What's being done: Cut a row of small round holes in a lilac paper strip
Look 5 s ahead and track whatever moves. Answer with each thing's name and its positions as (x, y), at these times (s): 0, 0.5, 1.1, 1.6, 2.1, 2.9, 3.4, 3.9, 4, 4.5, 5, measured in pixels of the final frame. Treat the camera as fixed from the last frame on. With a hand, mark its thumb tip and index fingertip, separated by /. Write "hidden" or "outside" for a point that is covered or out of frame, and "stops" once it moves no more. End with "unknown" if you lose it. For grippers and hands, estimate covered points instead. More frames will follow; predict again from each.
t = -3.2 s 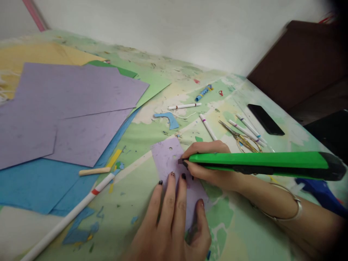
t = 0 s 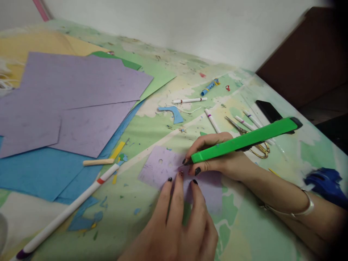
green utility knife: (245, 141) (255, 148) (255, 147) (263, 150) (275, 142) (246, 143) (245, 143) (246, 142) (246, 142) (247, 142) (254, 153)
left hand: (197, 228)/(201, 211) (197, 227)/(199, 210) (195, 230)/(200, 208) (195, 227)/(200, 207) (193, 227)/(201, 199) (197, 228)/(202, 195) (195, 225)/(202, 194) (194, 227)/(202, 195) (196, 227)/(203, 194) (196, 225)/(202, 194) (214, 257)/(205, 196)
right hand: (192, 174)/(190, 160) (190, 172)/(190, 163) (190, 170)/(190, 162) (187, 171)/(192, 163) (199, 145)/(206, 141) (187, 171)/(186, 161) (188, 172)/(186, 161) (187, 171)/(185, 161) (188, 170)/(186, 160) (186, 170)/(186, 163) (184, 168)/(187, 164)

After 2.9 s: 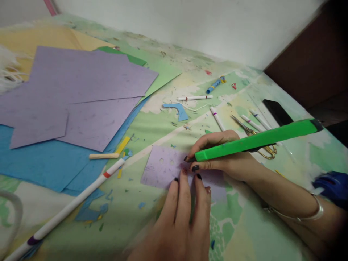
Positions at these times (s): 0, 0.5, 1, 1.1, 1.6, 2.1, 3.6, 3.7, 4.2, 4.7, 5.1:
green utility knife: (256, 141) (255, 141) (255, 141) (255, 141) (256, 140) (264, 152) (264, 149) (267, 152) stops
left hand: (200, 226)/(206, 193) (199, 223)/(206, 192) (198, 224)/(206, 193) (199, 225)/(207, 193) (199, 223)/(206, 192) (217, 255)/(209, 194) (197, 231)/(208, 194) (197, 231)/(208, 193) (195, 229)/(208, 191) (196, 231)/(209, 195) (196, 232)/(208, 196)

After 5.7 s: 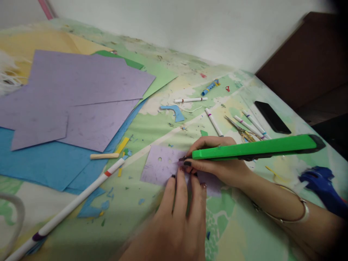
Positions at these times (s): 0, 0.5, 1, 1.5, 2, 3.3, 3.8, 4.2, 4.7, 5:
green utility knife: (255, 149) (258, 151) (253, 147) (255, 149) (262, 151) (266, 153) (273, 148) (271, 150) (255, 147) (249, 145)
lilac paper strip with holes: (181, 170) (180, 170) (181, 171) (181, 170) (181, 171) hidden hidden (181, 179) (175, 177) (174, 177)
right hand: (186, 163)/(189, 158) (186, 164)/(189, 160) (186, 163)/(190, 158) (186, 164)/(189, 159) (184, 161)/(190, 159) (188, 166)/(191, 161) (194, 163)/(198, 154) (195, 165)/(197, 160) (185, 174)/(186, 168) (185, 173)/(184, 166)

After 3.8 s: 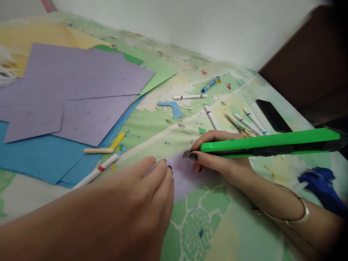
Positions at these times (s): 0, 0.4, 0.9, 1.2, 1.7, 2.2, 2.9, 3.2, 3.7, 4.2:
green utility knife: (269, 145) (267, 147) (251, 145) (245, 142) (249, 147) (253, 149) (253, 149) (254, 148) (254, 163) (246, 147)
lilac paper strip with holes: hidden (176, 176) (170, 174) (169, 174) (169, 174) (169, 173) (169, 174) (169, 174) (169, 165) (167, 164)
right hand: (189, 159)/(193, 151) (190, 162)/(192, 157) (179, 171)/(180, 165) (179, 170)/(179, 163) (177, 169)/(178, 165) (178, 170)/(180, 166) (178, 167)/(181, 166) (179, 168)/(181, 166) (181, 160)/(184, 156) (173, 161)/(175, 158)

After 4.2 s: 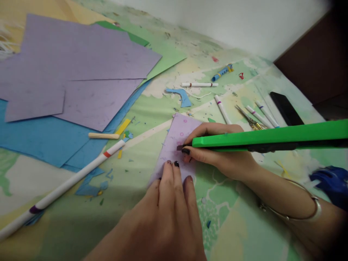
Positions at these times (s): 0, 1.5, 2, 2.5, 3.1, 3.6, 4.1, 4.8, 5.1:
green utility knife: (272, 138) (277, 151) (281, 133) (273, 135) (282, 136) (257, 128) (259, 128) (269, 134) (272, 134)
right hand: (183, 150)/(185, 147) (183, 150)/(188, 152) (187, 144)/(192, 143) (192, 145)/(195, 145) (192, 143)/(194, 143) (186, 150)/(183, 144) (186, 149)/(185, 147) stops

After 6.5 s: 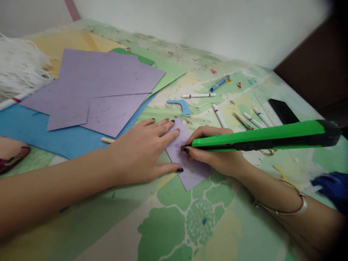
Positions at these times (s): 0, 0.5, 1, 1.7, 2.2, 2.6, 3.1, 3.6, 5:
green utility knife: (262, 138) (267, 146) (272, 147) (279, 145) (264, 141) (266, 141) (268, 142) stops
lilac paper strip with holes: (184, 154) (184, 154) (185, 154) (186, 151) (182, 151) (182, 151) (182, 151) (182, 151) (179, 148)
left hand: (182, 167)/(179, 133) (181, 167)/(179, 132) (180, 167)/(179, 132) (185, 167)/(170, 134) (188, 168)/(164, 141) (186, 168)/(164, 141) (176, 160)/(163, 142) (178, 159)/(165, 140) (179, 155)/(159, 140)
right hand: (188, 149)/(189, 148) (186, 149)/(189, 149) (187, 150)/(190, 149) (194, 140)/(196, 138) (187, 149)/(189, 148) stops

